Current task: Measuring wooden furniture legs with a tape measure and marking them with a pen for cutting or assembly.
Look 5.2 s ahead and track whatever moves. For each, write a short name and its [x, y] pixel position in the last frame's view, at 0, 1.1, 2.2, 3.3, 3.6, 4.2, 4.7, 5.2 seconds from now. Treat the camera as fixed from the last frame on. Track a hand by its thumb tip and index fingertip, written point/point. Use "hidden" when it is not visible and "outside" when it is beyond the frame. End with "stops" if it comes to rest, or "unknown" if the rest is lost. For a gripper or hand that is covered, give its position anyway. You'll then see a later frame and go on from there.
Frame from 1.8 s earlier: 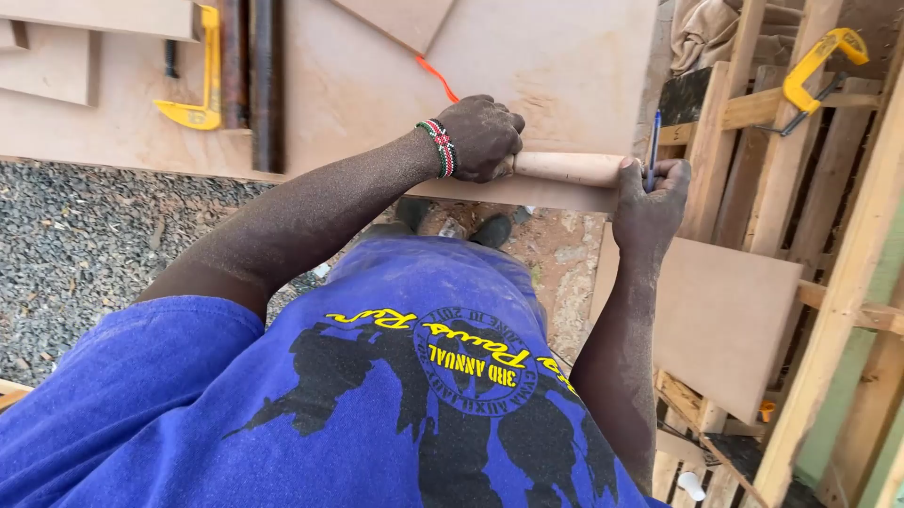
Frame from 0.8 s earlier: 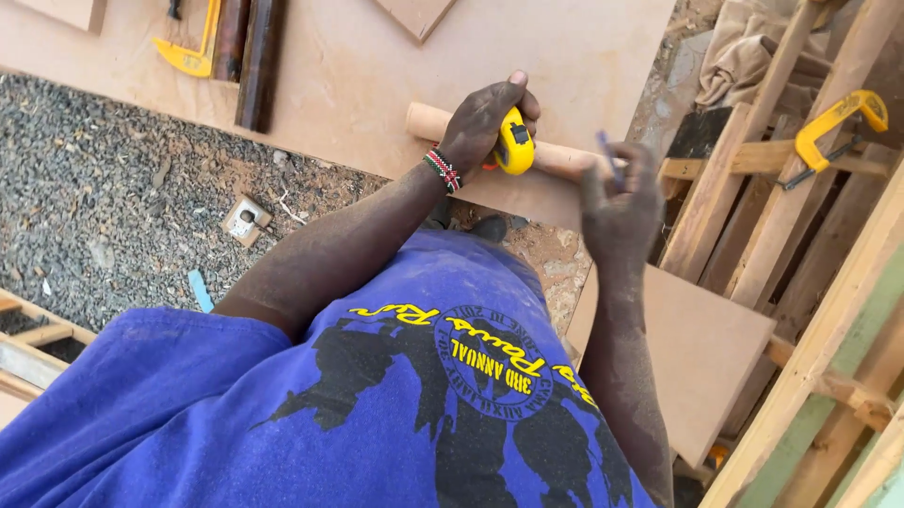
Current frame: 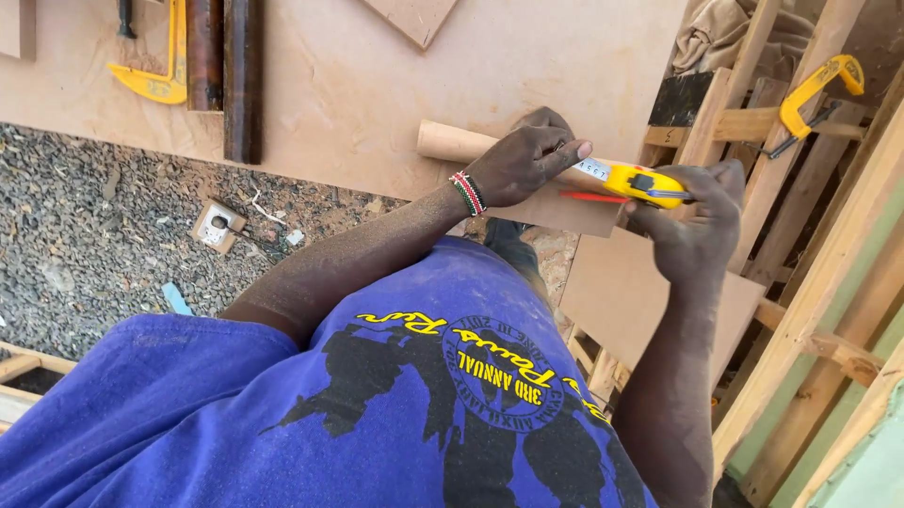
yellow tape measure: [646, 185] [641, 188] [687, 190] [669, 179] [670, 177] [679, 185] [670, 191] [663, 193]
blue ballpoint pen: hidden hidden [715, 189] [687, 159] [698, 162] [702, 164] [698, 98] [736, 140]
left hand: [585, 148]/[571, 165] [550, 159]/[535, 145] [549, 163]/[560, 155] [539, 191]/[589, 165] [547, 184]/[606, 168] [543, 182]/[610, 175] [542, 184]/[607, 176] [561, 182]/[610, 175]
right hand: [625, 204]/[656, 169] [628, 202]/[651, 168] [671, 208]/[707, 174] [661, 170]/[691, 165] [667, 169]/[697, 163] [677, 181]/[712, 175] [727, 128]/[731, 101] [699, 115]/[734, 124]

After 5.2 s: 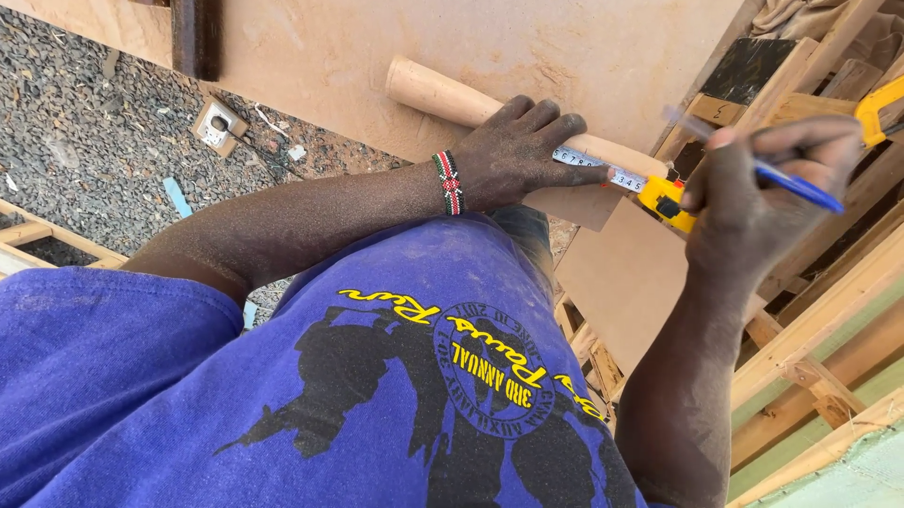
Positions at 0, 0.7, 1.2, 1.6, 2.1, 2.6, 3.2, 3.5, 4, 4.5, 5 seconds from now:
turned wooden furniture leg: [525, 124] [514, 122] [510, 121] stops
yellow tape measure: [667, 203] [579, 162] stops
blue ballpoint pen: [763, 169] [690, 170] [679, 153] [681, 158] [687, 156] [687, 156] [685, 160] [680, 166] [680, 156] stops
left hand: [556, 164]/[611, 170] [554, 162]/[614, 168] [550, 165]/[612, 165] [544, 173]/[596, 170] [545, 157]/[553, 155] [529, 153]/[569, 115] [538, 136]/[527, 84] [537, 134]/[522, 114] stops
right hand: [728, 126]/[766, 149] [620, 169]/[608, 164] [614, 159]/[611, 163] [611, 161]/[616, 164] [617, 163]/[618, 164] [617, 162]/[618, 165] [616, 164]/[617, 165] [615, 168]/[615, 164] [615, 158]/[616, 160] [614, 159]/[617, 161] [612, 152]/[617, 154]

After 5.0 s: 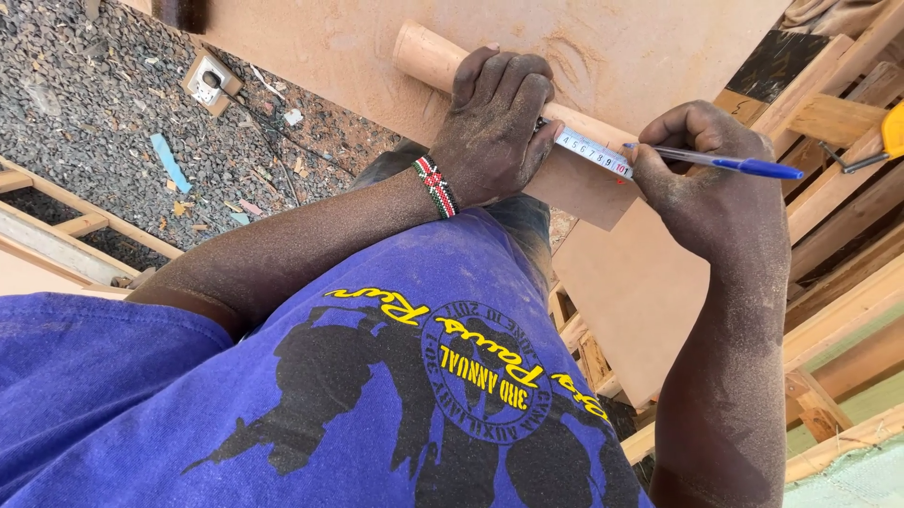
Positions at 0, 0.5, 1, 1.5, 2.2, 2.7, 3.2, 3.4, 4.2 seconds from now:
yellow tape measure: [602, 157] [599, 154] [608, 159] [608, 158] [603, 153] [602, 153] [604, 157] [604, 156] [666, 203]
blue ballpoint pen: [715, 161] [712, 163] [753, 168] [737, 167] [714, 166] [714, 163] [715, 159] [715, 159] [742, 154]
right hand: [639, 151]/[644, 154] [640, 161]/[639, 162] [663, 169]/[652, 166] [657, 169]/[654, 165] [649, 162]/[642, 153] [645, 159]/[642, 155] [646, 154]/[641, 152] [640, 151]/[640, 150] [662, 167]/[656, 165]

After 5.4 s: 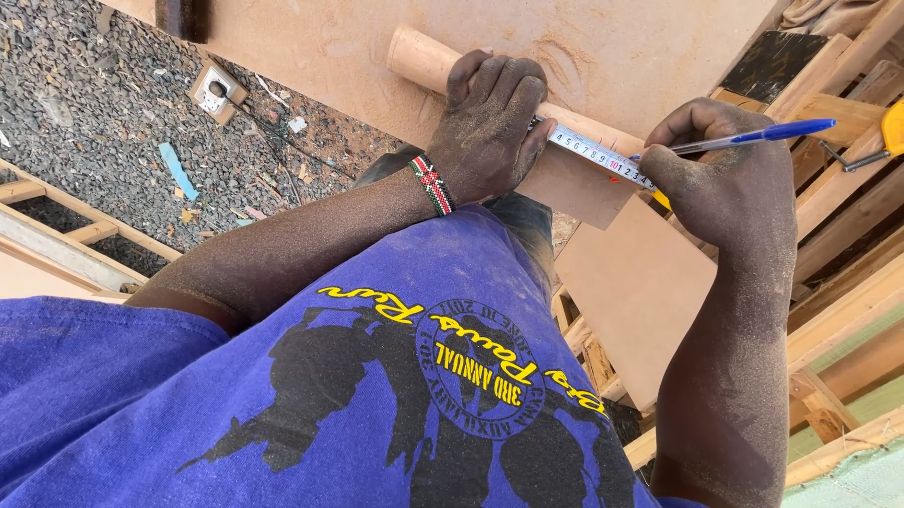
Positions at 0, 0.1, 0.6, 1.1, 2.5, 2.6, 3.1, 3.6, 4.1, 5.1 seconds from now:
yellow tape measure: [661, 199] [660, 199] [657, 199] [657, 199] [658, 199] [658, 200] [657, 200] [657, 201] [655, 209] [624, 224]
blue ballpoint pen: [734, 140] [735, 140] [727, 142] [727, 142] [729, 136] [729, 137] [728, 137] [728, 139] [673, 199] [646, 236]
left hand: [550, 122]/[538, 101] [549, 123]/[537, 100] [549, 121]/[537, 104] [550, 121]/[539, 101] [547, 121]/[535, 103] [549, 121]/[537, 101] [550, 121]/[537, 103] [550, 120]/[537, 104] [551, 118]/[537, 97] [452, 115]/[488, 85]
right hand: [650, 161]/[649, 161] [653, 162]/[649, 161] [652, 165]/[644, 163] [652, 165]/[646, 163] [648, 154]/[651, 153] [649, 160]/[648, 158] [647, 160]/[647, 158] [648, 159]/[649, 158] [603, 200]/[667, 170] [620, 226]/[627, 212]

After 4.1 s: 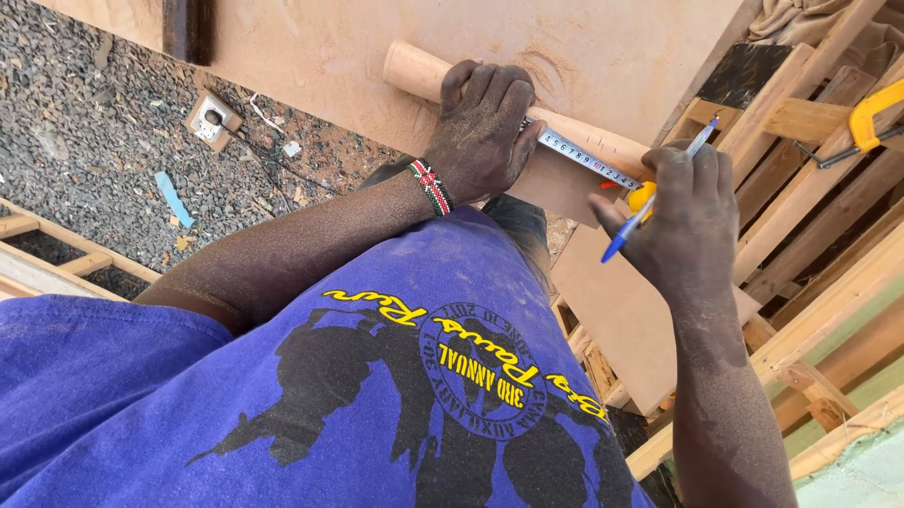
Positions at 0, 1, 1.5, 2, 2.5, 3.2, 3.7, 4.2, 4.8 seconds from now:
turned wooden furniture leg: [520, 116] [510, 119] [497, 124] [497, 124] [492, 110] [497, 115] [501, 112] [501, 110] [489, 108]
yellow tape measure: [644, 200] [616, 218] [438, 181] [348, 107] [352, 68] [275, 24] [295, 29] [295, 28] [296, 39]
blue ballpoint pen: [660, 190] [638, 227] [510, 183] [561, 170] [544, 106] [535, 102] [537, 103] [539, 103] [515, 99]
left hand: [540, 121]/[526, 101] [447, 122]/[479, 92] [473, 152]/[499, 130] [395, 78]/[392, 101] [410, 71]/[385, 73] [358, 60]/[337, 68] [378, 53]/[349, 69] stops
right hand: [594, 196]/[652, 163] [612, 219]/[617, 207] [482, 141]/[497, 148] [534, 125]/[572, 104] [510, 84]/[514, 85] [498, 82]/[507, 94] [506, 87]/[514, 94] [508, 84]/[518, 95] [484, 67]/[497, 64]

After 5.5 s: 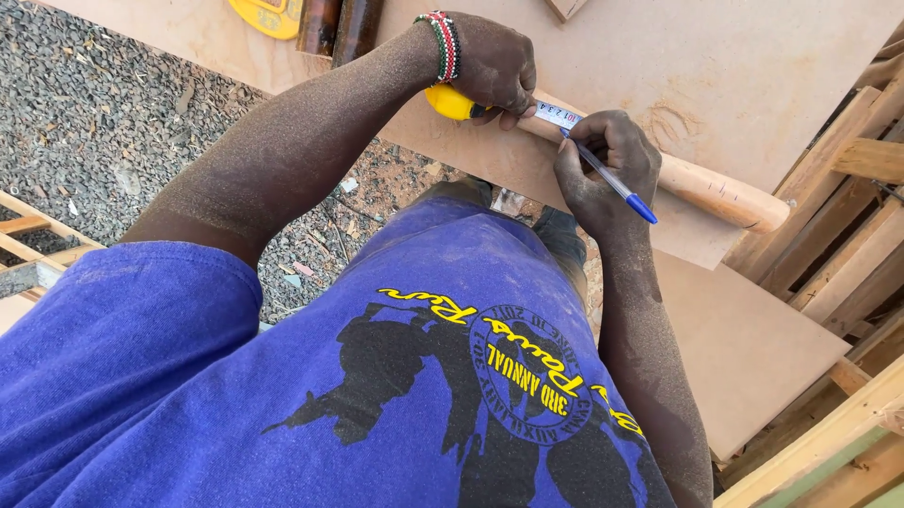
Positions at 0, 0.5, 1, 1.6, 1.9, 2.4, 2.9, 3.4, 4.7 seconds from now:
yellow tape measure: [458, 100] [458, 99] [461, 98] [461, 95] [460, 97] [459, 98] [459, 95] [463, 96] [442, 109]
blue ballpoint pen: [607, 175] [604, 176] [606, 176] [631, 179] [629, 178] [626, 181] [623, 181] [627, 181] [708, 184]
left hand: [533, 113]/[499, 128] [532, 111]/[499, 128] [534, 112]/[500, 127] [533, 110]/[500, 127] [533, 109]/[500, 125] [531, 109]/[500, 127] [533, 109]/[502, 126] [534, 110]/[502, 126] [515, 82]/[490, 110]
right hand: [573, 145]/[575, 140] [573, 143]/[575, 139] [573, 143]/[578, 137] [587, 146]/[594, 145] [591, 147]/[599, 144] [588, 148]/[597, 146] [589, 149]/[593, 147] [590, 151]/[594, 147] [676, 151]/[698, 116]

